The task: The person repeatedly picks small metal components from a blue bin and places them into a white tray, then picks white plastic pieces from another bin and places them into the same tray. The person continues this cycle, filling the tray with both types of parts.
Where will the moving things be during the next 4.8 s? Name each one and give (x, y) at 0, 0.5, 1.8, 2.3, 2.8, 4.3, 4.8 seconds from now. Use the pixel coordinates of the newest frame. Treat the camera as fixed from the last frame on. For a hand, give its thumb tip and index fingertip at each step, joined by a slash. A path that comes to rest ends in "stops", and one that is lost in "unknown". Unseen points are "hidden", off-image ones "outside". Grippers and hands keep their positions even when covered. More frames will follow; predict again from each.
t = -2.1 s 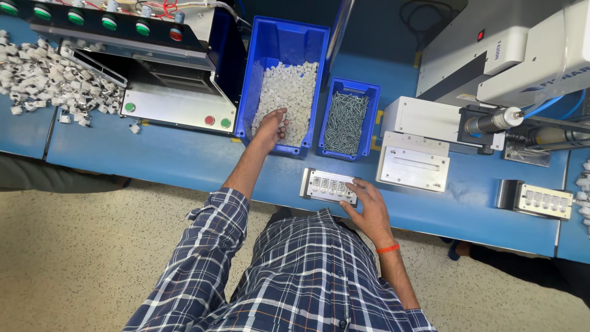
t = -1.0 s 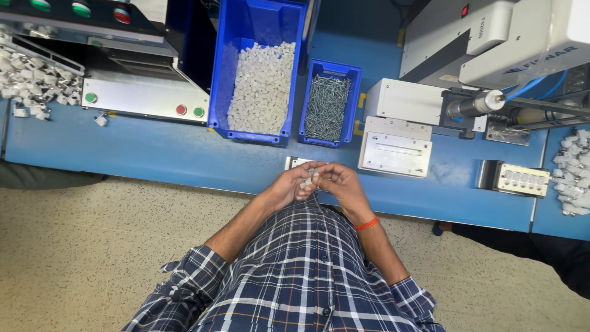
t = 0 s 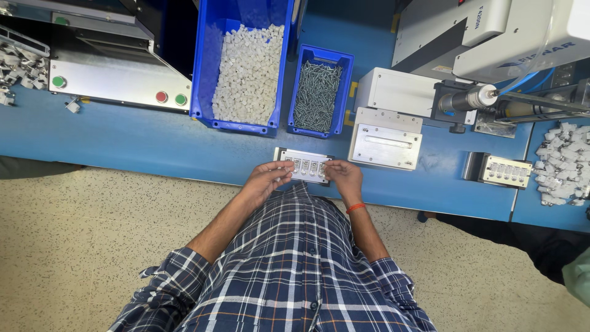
right hand: (326, 168)/(326, 163) (325, 165)/(326, 162) (319, 169)/(319, 165) (316, 166)/(318, 163) (308, 169)/(307, 160) (312, 165)/(314, 159) (301, 166)/(299, 160)

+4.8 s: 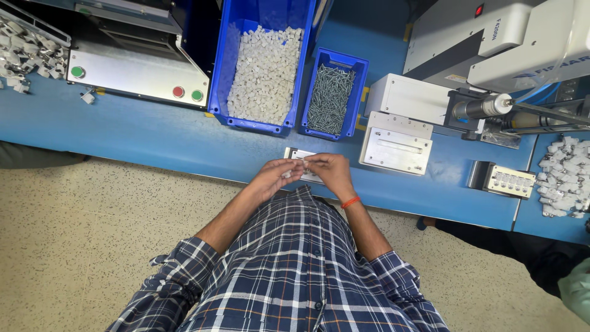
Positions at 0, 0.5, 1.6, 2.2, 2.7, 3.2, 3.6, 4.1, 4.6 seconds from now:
handful of assembled white switch parts: hidden hidden hidden hidden hidden (303, 166) (311, 168) (336, 173) (309, 155)
left hand: (294, 164)/(300, 163) (285, 166)/(292, 159) (288, 171)/(296, 153) (261, 103)/(254, 79) (266, 157)/(268, 151) (296, 172)/(298, 158) (295, 164)/(294, 155) (313, 166)/(314, 155) (308, 155)/(311, 149)
right hand: (307, 164)/(306, 158) (310, 164)/(311, 160) (291, 167)/(288, 161) (302, 164)/(303, 161) (301, 158)/(302, 155) (305, 172)/(306, 161) (329, 169)/(330, 163) (341, 173)/(340, 166) (331, 172)/(333, 162)

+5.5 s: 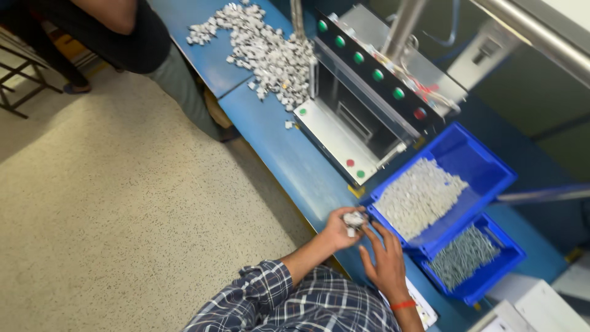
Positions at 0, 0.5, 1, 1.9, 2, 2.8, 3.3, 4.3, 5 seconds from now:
metal five-slot tray: (415, 304) (395, 277) (392, 286) outside outside outside stops
metal five-slot tray: outside outside outside outside outside outside outside (491, 326) (487, 315)
handful of assembled white switch parts: (353, 221) (263, 69) hidden hidden hidden hidden hidden hidden hidden
left hand: (350, 208)/(359, 208) (250, 60)/(261, 58) (315, 171)/(314, 173) (379, 295)/(404, 255) (379, 286)/(405, 249) (367, 268)/(392, 230) (370, 274)/(396, 237) (375, 271)/(401, 235) (384, 272)/(395, 238)
right hand: (362, 248)/(366, 227) (384, 270)/(386, 264) (379, 294)/(404, 268) outside outside outside outside outside outside

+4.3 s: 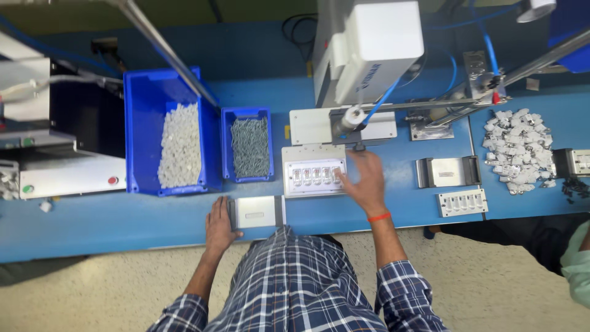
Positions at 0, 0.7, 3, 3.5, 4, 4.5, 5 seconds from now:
left hand: (242, 235)/(224, 197) (253, 224)/(227, 201) unknown
right hand: (336, 172)/(348, 151) (368, 61)/(371, 47) (324, 200)/(341, 189) (324, 200)/(341, 189) (323, 201)/(340, 189) (326, 199)/(346, 187) (329, 202)/(347, 191)

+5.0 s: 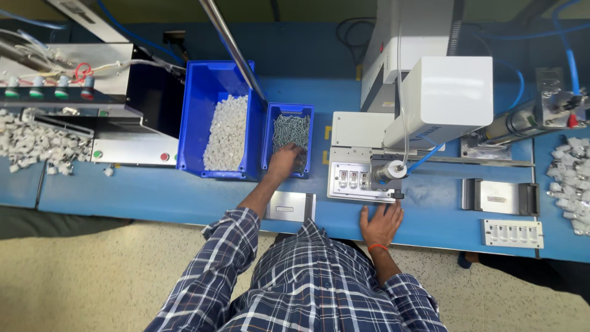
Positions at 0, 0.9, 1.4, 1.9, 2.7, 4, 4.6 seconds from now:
left hand: (299, 163)/(302, 154) (278, 137)/(288, 136) (286, 144)/(291, 136) (290, 139)/(294, 135) (293, 139)/(292, 143) (295, 142)/(300, 142) (299, 146)/(301, 150)
right hand: (365, 208)/(386, 199) (369, 206)/(388, 197) (362, 215)/(379, 201) (347, 230)/(358, 219) (333, 235)/(343, 223) (327, 239)/(338, 228) (327, 240)/(336, 229)

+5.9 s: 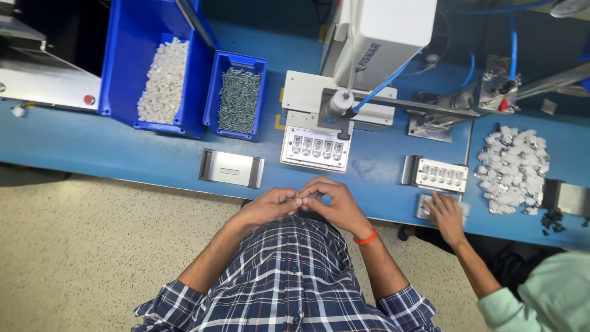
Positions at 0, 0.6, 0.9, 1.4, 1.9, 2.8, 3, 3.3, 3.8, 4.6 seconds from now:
handful of small metal springs: (295, 199) (259, 189) (251, 186) (251, 184) (251, 176) (262, 165) (259, 166) (259, 165) (247, 173) (241, 169)
left hand: (299, 198)/(303, 207) (259, 187)/(264, 181) (254, 181)/(260, 180) (263, 190)/(263, 189) (262, 177)/(265, 174) (259, 163)/(269, 160) (263, 164)/(271, 163) (262, 163)/(271, 163) (249, 177)/(255, 164) (249, 175)/(252, 152)
right hand: (305, 197)/(302, 192) (315, 150)/(317, 146) (313, 150)/(314, 145) (259, 183)/(257, 177) (282, 166)/(283, 160) (266, 170)/(269, 160) (256, 172)/(258, 165) (263, 169)/(264, 163) (294, 148)/(295, 145) (244, 175)/(247, 165)

